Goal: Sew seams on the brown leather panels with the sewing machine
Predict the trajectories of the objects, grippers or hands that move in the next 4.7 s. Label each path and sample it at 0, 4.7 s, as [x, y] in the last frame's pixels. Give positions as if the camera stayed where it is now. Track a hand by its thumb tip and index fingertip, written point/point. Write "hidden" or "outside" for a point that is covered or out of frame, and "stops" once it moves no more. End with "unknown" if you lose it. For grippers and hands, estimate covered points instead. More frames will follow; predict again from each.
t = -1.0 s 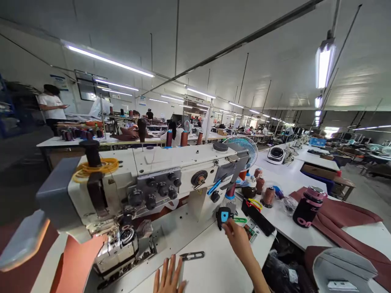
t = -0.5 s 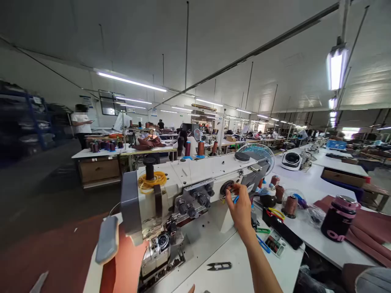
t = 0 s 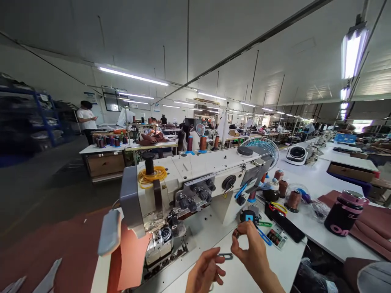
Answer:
metal bobbin with brown thread: [236, 234] [212, 236]
left hand: [212, 256]/[222, 248] [216, 235]/[214, 235]
right hand: [233, 238]/[233, 240] [237, 179]/[231, 180]

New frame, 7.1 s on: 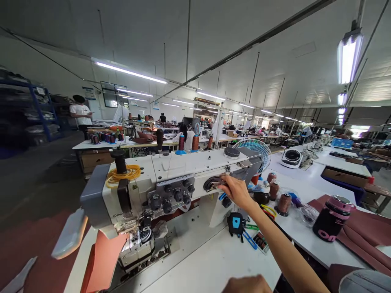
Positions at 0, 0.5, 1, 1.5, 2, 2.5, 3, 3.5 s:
metal bobbin with brown thread: hidden [168, 263] [141, 261] [146, 232] [149, 235] [146, 234] stops
right hand: [221, 188]/[221, 183] [200, 252]/[196, 251] [150, 274]/[141, 268] [153, 247]/[148, 247] [157, 251]/[147, 254] outside [147, 249]/[150, 252] [154, 228]/[154, 234]

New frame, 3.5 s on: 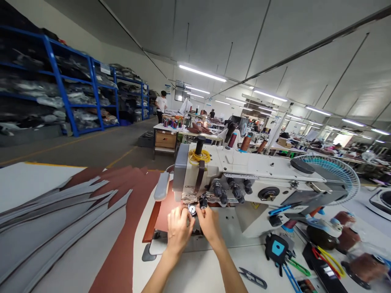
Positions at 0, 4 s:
left hand: [188, 213]/[190, 216] [173, 204]/[178, 192]

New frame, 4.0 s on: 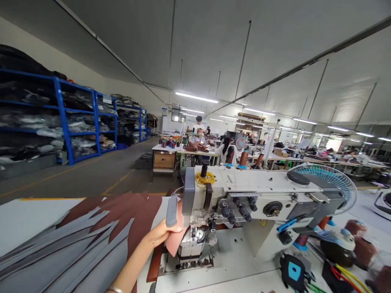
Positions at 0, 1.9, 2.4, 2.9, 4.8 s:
black thread snips: hidden [218, 234] [211, 255] [205, 267] [214, 232]

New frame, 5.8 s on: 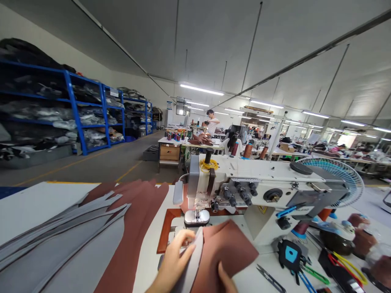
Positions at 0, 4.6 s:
brown and grey leather panel: [211, 259] [206, 267]
left hand: [201, 249]/[198, 245] [146, 266]/[154, 260]

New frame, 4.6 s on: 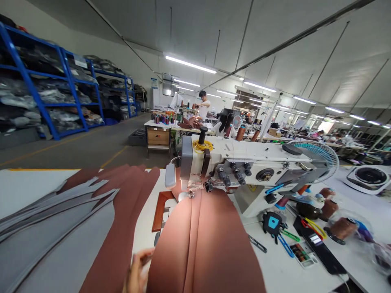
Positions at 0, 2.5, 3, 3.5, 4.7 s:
brown and grey leather panel: [202, 243] [197, 224] [197, 219] [198, 214] [189, 204]
left hand: [141, 247]/[149, 240] [192, 214]/[194, 210] [191, 211]/[194, 208] [189, 210]/[192, 211] [189, 209]/[193, 205]

